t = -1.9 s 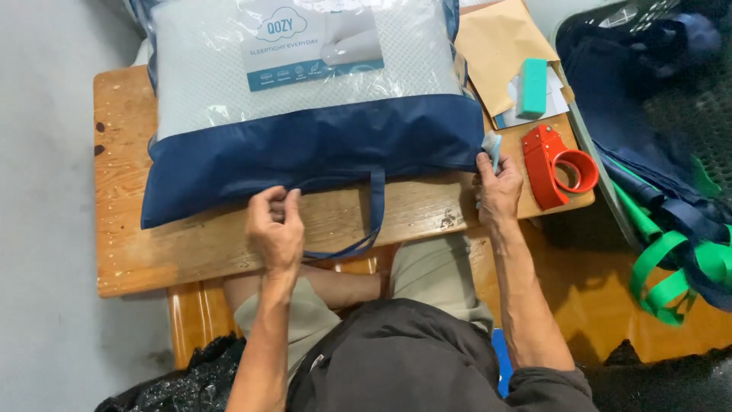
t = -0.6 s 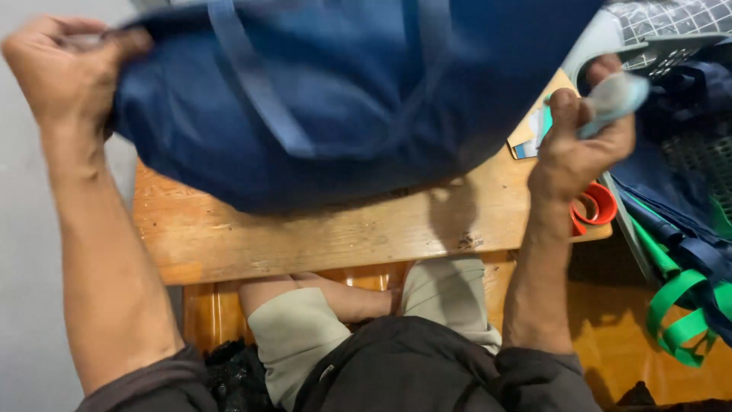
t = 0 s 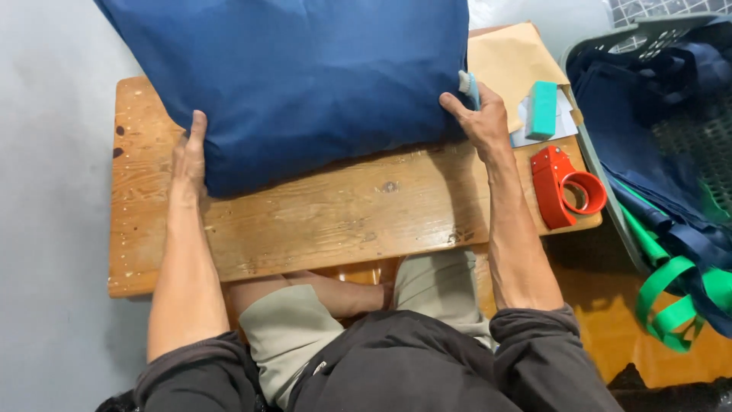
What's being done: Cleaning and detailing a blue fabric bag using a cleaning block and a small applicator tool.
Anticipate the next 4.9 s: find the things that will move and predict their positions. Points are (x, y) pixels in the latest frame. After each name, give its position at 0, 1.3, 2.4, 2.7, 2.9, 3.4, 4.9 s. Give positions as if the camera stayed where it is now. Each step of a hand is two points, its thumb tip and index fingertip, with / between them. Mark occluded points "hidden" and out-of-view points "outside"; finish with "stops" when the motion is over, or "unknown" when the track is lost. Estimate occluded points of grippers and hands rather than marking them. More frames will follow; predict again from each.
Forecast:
navy blue fabric pillow bag: (309, 74) (309, 140) (300, 150) (300, 154) (301, 155) (296, 150) (306, 148)
small light blue applicator brush: (471, 90) (506, 103) stops
teal green cleaning block: (542, 110) (542, 98) (428, 58) (259, 50) (281, 60) (431, 19) (426, 31)
left hand: (202, 97)/(195, 114) (294, 155)/(253, 104) (323, 163)/(266, 112) (331, 191)/(272, 145) (332, 193)/(271, 151) (250, 78)/(217, 62) (321, 115)/(272, 75)
right hand: (437, 92)/(454, 82) (530, 103)/(560, 88) (432, 68)/(436, 50) (263, 68)/(259, 47) (298, 77)/(287, 63) (428, 37)/(447, 9) (456, 15)/(434, 17)

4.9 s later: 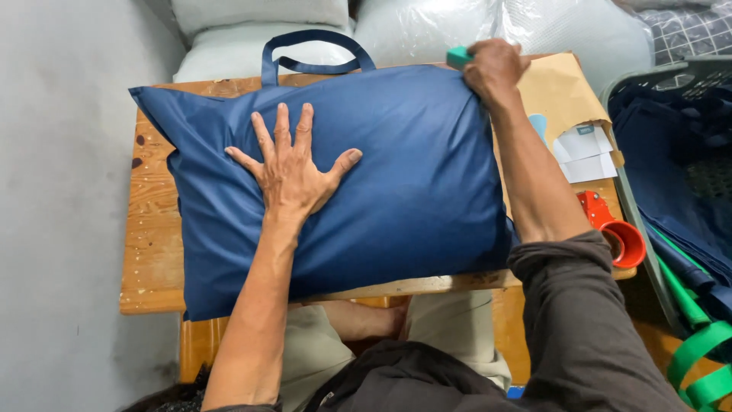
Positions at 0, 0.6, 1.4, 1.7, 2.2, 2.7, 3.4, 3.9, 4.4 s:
teal green cleaning block: (463, 57) (468, 68) (359, 83) (498, 54) (471, 85) (477, 66) (457, 33) (428, 76) (492, 84)
left hand: (357, 153)/(307, 106) (354, 140)/(307, 100) (322, 142)/(292, 110) (326, 131)/(293, 101) (334, 116)/(290, 100) (329, 116)/(293, 91) (319, 121)/(293, 98) (306, 129)/(290, 103) (305, 127)/(290, 104)
right hand: (498, 44)/(473, 45) (473, 78)/(476, 55) (369, 108)/(366, 94) (490, 64)/(505, 45) (467, 89)/(488, 87) (471, 83)/(487, 62) (448, 38)/(458, 8) (419, 94)/(414, 63) (488, 93)/(499, 75)

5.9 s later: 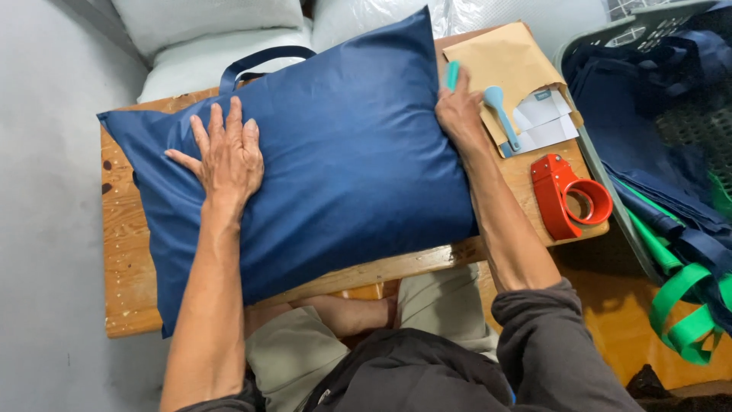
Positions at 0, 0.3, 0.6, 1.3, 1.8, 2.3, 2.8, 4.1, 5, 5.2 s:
teal green cleaning block: (453, 79) (399, 44) (289, 141) (439, 99) (438, 85) (276, 165) (429, 110) (349, 145) (448, 128) (473, 119)
left hand: (248, 122)/(233, 98) (283, 140)/(252, 99) (309, 196)/(261, 137) (317, 190)/(261, 133) (314, 192)/(258, 135) (260, 191)/(248, 137) (298, 180)/(255, 136) (273, 184)/(250, 133) (297, 178)/(256, 135) (302, 189)/(253, 135)
right hand: (448, 87)/(461, 67) (392, 71)/(417, 11) (297, 172)/(276, 135) (438, 109)/(447, 85) (432, 87)/(441, 71) (283, 191)/(267, 160) (423, 124)/(431, 98) (346, 170)/(369, 137) (442, 136)/(453, 150) (457, 130)/(481, 122)

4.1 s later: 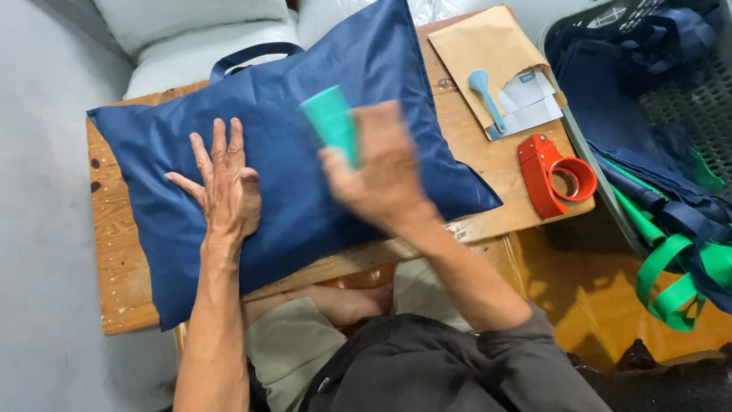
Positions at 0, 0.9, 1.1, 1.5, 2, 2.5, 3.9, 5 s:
teal green cleaning block: (333, 127) (434, 113) (458, 101) (288, 172) (434, 121) (355, 140) (448, 106) (363, 164)
left hand: (259, 169)/(235, 121) (284, 164)/(241, 123) (289, 174)/(238, 122) (302, 220)/(247, 151) (308, 221)/(251, 152) (287, 220)/(245, 153) (295, 206)/(249, 155) (285, 203)/(268, 162)
right hand: (331, 152)/(353, 118) (429, 121)/(440, 135) (442, 113)/(466, 104) (299, 195)/(314, 173) (429, 128)/(442, 130) (349, 163)/(370, 117) (439, 119)/(451, 83) (360, 183)/(355, 147)

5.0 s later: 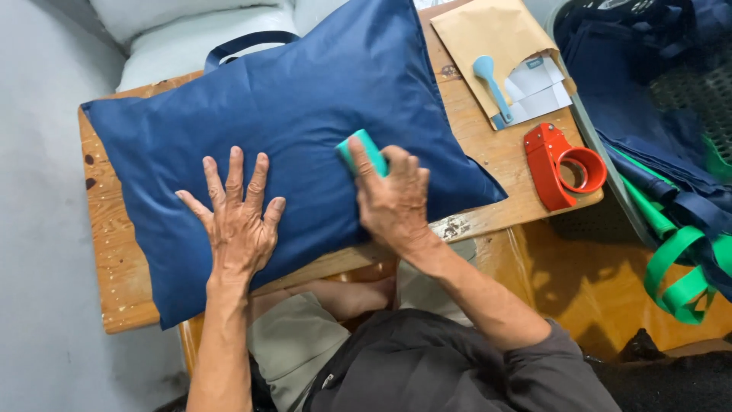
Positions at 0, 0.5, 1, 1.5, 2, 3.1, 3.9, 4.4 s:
teal green cleaning block: (364, 157) (438, 130) (445, 122) (319, 184) (443, 147) (293, 224) (450, 145) (445, 132)
left hand: (284, 198)/(264, 156) (288, 198)/(270, 160) (298, 212)/(266, 162) (289, 202)/(266, 153) (290, 202)/(270, 156) (298, 233)/(264, 159) (311, 233)/(269, 163) (311, 236)/(271, 164)
right hand: (360, 176)/(355, 138) (430, 147)/(442, 109) (444, 132)/(451, 103) (322, 207)/(321, 169) (428, 163)/(444, 123) (300, 238)/(277, 220) (440, 159)/(455, 124) (448, 143)/(456, 111)

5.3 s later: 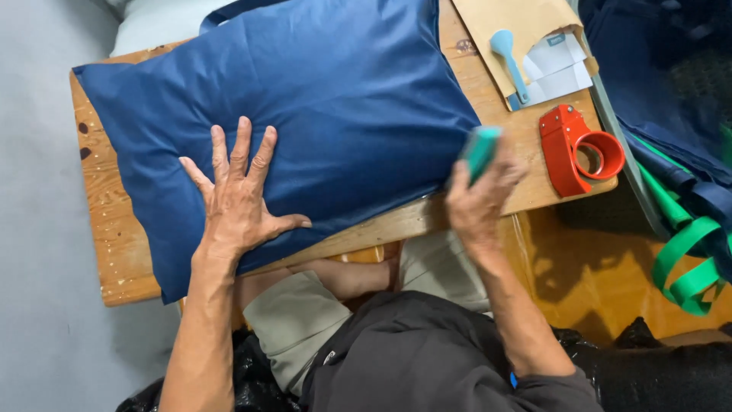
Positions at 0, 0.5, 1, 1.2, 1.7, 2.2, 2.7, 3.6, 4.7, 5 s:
navy blue fabric pillow bag: (281, 124) (286, 123) (280, 129) (286, 127) (283, 127) (286, 126) (284, 127) (277, 130) (292, 140) (288, 147)
teal green cleaning block: (479, 156) (345, 200) (469, 168) (411, 148) (479, 121) (523, 150) (520, 172) (431, 176) (455, 155) (437, 147)
left hand: (309, 230)/(271, 131) (297, 229)/(270, 131) (350, 186)/(294, 93) (373, 168)/(338, 94) (369, 182)/(346, 97) (366, 184)/(347, 103) (365, 181)/(346, 102) (365, 166)/(344, 99) (163, 180)/(162, 177) (211, 176)/(163, 162)
right hand: (455, 168)/(500, 136) (355, 212)/(348, 194) (452, 180)/(496, 139) (406, 166)/(424, 123) (471, 128)/(503, 84) (511, 162)/(543, 122) (502, 184)/(527, 152) (424, 187)/(448, 164) (446, 155)/(458, 141) (415, 155)/(445, 133)

